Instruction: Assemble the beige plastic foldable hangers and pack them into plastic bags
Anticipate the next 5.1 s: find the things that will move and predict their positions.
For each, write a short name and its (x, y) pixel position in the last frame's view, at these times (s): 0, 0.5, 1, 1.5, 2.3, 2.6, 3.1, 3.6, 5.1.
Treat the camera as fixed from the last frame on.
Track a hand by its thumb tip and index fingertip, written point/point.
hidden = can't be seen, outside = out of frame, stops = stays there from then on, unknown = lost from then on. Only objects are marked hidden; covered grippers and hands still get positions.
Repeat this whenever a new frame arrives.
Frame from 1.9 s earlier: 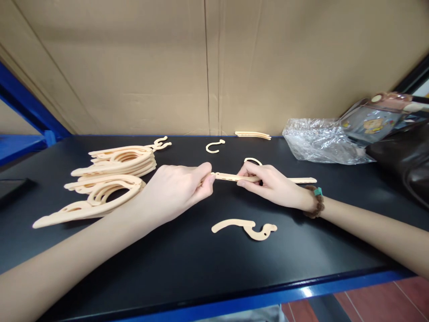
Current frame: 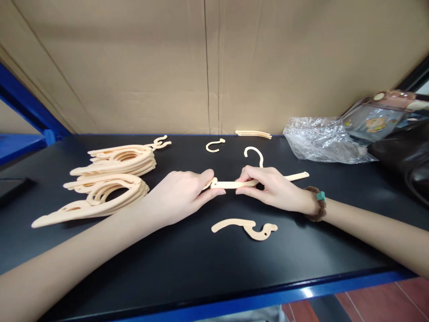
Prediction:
beige foldable hanger with hook: (258, 179) (258, 179) (257, 179) (256, 179) (255, 182) (255, 181) (255, 178) (253, 174) (242, 182)
left hand: (221, 188)/(201, 193) (221, 188)/(204, 194) (220, 189)/(201, 193) (221, 193)/(196, 197) (220, 194)/(196, 201) (219, 194)/(197, 199) (198, 174)/(206, 179) (188, 167)/(198, 179) (213, 192)/(217, 194)
right hand: (238, 191)/(243, 190) (237, 191)/(243, 190) (237, 191)/(243, 190) (237, 192)/(243, 191) (237, 192)/(239, 192) (237, 193)/(239, 192) (239, 183)/(243, 183) (234, 187)/(246, 173) (236, 194)/(239, 175)

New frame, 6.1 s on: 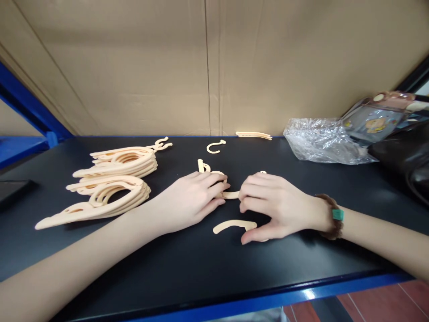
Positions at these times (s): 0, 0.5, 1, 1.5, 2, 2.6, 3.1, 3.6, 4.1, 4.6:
beige foldable hanger with hook: (218, 185) (184, 194) (175, 190) stops
beige curved hanger clip piece: (245, 226) (238, 188) (242, 181) (241, 185) (243, 189) (246, 190) (243, 188) (243, 188) (243, 194) (245, 197)
left hand: (223, 197)/(226, 189) (229, 207)/(214, 194) (223, 199)/(212, 203) (225, 199)/(214, 203) (229, 197)/(220, 199) (229, 197)/(217, 199) (229, 193)/(216, 196) (229, 193)/(216, 196) (230, 197)/(216, 198) (232, 197)/(218, 201)
right hand: (242, 240)/(245, 214) (243, 188)/(239, 192) (247, 182)/(241, 184) (244, 183)/(237, 182) (245, 184)/(238, 189) (240, 196)/(234, 188) (241, 189)/(239, 193) (239, 188)/(240, 192) (240, 195)/(242, 197) (240, 206)/(241, 198)

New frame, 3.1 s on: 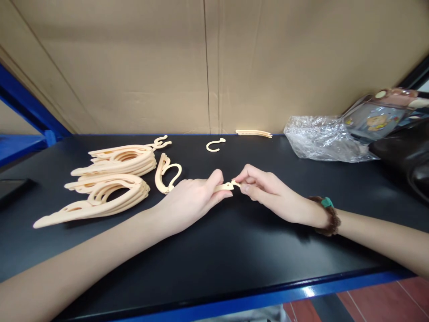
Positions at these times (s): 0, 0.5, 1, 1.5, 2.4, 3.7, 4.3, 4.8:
beige curved hanger clip piece: (242, 186) (243, 186) (242, 192) (244, 195) (249, 181) (248, 183) (248, 185) (247, 189)
left hand: (228, 191)/(215, 194) (229, 191)/(215, 194) (230, 195)/(216, 196) (231, 195)/(217, 199) (226, 189)/(231, 181) (226, 189)/(217, 196) stops
right hand: (240, 187)/(238, 191) (239, 186)/(240, 190) (239, 193)/(241, 196) (240, 204)/(240, 196) (236, 187)/(237, 183) (237, 192)/(245, 191) (235, 197)/(247, 192) (235, 197)/(246, 195)

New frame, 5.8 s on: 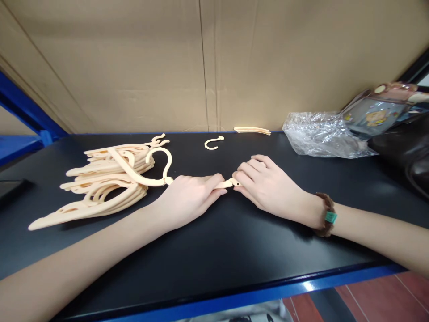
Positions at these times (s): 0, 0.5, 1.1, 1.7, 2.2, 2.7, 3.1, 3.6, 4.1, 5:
beige foldable hanger with hook: (170, 181) (181, 187) (212, 183) (212, 184) (212, 184) (209, 181) (211, 175) (212, 174) (217, 179) (226, 181)
beige curved hanger clip piece: (239, 183) (256, 169) (275, 153) (264, 155) (262, 158) (253, 160) (236, 171) (231, 181) hidden hidden
left hand: (222, 189)/(216, 191) (223, 191)/(224, 186) (216, 190)/(236, 188) (216, 190)/(236, 187) (214, 190)/(235, 187) (216, 185)/(230, 181) (216, 181)/(219, 168) (210, 180)/(217, 165) (195, 183)/(218, 180) (223, 198)/(237, 194)
right hand: (237, 185)/(240, 182) (261, 176)/(258, 176) (276, 167)/(273, 167) (273, 166)/(268, 170) (271, 167)/(263, 171) (262, 170)/(254, 171) (242, 188)/(243, 182) (245, 188)/(229, 184) (246, 177)/(241, 180) (244, 179)/(234, 177)

